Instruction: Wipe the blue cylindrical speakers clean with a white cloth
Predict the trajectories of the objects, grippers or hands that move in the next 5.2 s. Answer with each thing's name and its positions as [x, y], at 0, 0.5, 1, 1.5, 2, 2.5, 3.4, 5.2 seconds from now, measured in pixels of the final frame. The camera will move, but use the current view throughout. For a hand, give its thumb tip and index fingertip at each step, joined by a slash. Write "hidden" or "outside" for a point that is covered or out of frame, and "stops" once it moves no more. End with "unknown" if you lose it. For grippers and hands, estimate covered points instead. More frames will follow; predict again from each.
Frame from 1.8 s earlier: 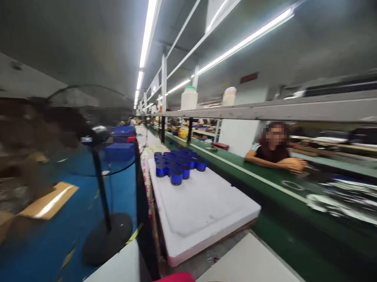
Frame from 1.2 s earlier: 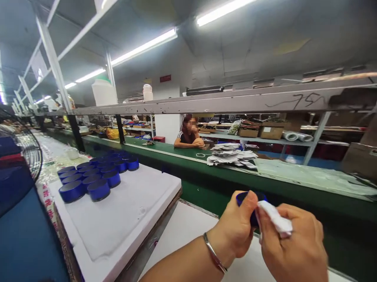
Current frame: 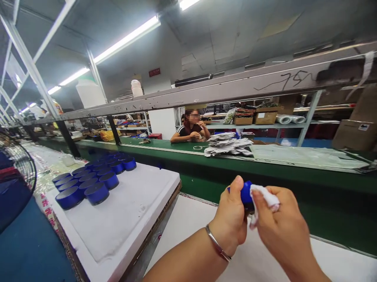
blue cylindrical speaker: [246, 196] [265, 204] [255, 202] [250, 196] [261, 197] [281, 221] [274, 208] [269, 200]
white cloth: [264, 201] [285, 197] [278, 200] [271, 203] [296, 199] [290, 191] [304, 202] [306, 198]
left hand: [241, 167]/[245, 191] [253, 178]/[260, 191] [256, 178]/[258, 187] [248, 177]/[255, 185] [261, 191]/[258, 183] [300, 252]/[275, 200] [293, 252]/[261, 189] [286, 235]/[258, 181]
right hand: [252, 188]/[260, 196] [263, 181]/[265, 188] unknown

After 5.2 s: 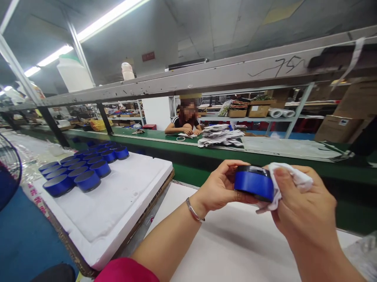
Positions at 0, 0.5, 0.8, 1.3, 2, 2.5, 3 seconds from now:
blue cylindrical speaker: [254, 183] [243, 187] [256, 199] [241, 192] [242, 177] [237, 174] [256, 191]
white cloth: [286, 180] [261, 198] [279, 190] [255, 197] [285, 192] [286, 189] [294, 188]
left hand: [265, 212]/[246, 167] [261, 215]/[252, 179] [273, 228]/[263, 188] [260, 216]/[252, 188] [234, 157]/[254, 175] [217, 157]/[246, 177] [267, 212]/[255, 170]
right hand: [262, 165]/[272, 170] [245, 187]/[250, 191] [254, 172]/[264, 174] [242, 189]/[245, 189] [264, 169]/[280, 171] [274, 167]/[283, 175] [278, 166]/[291, 172]

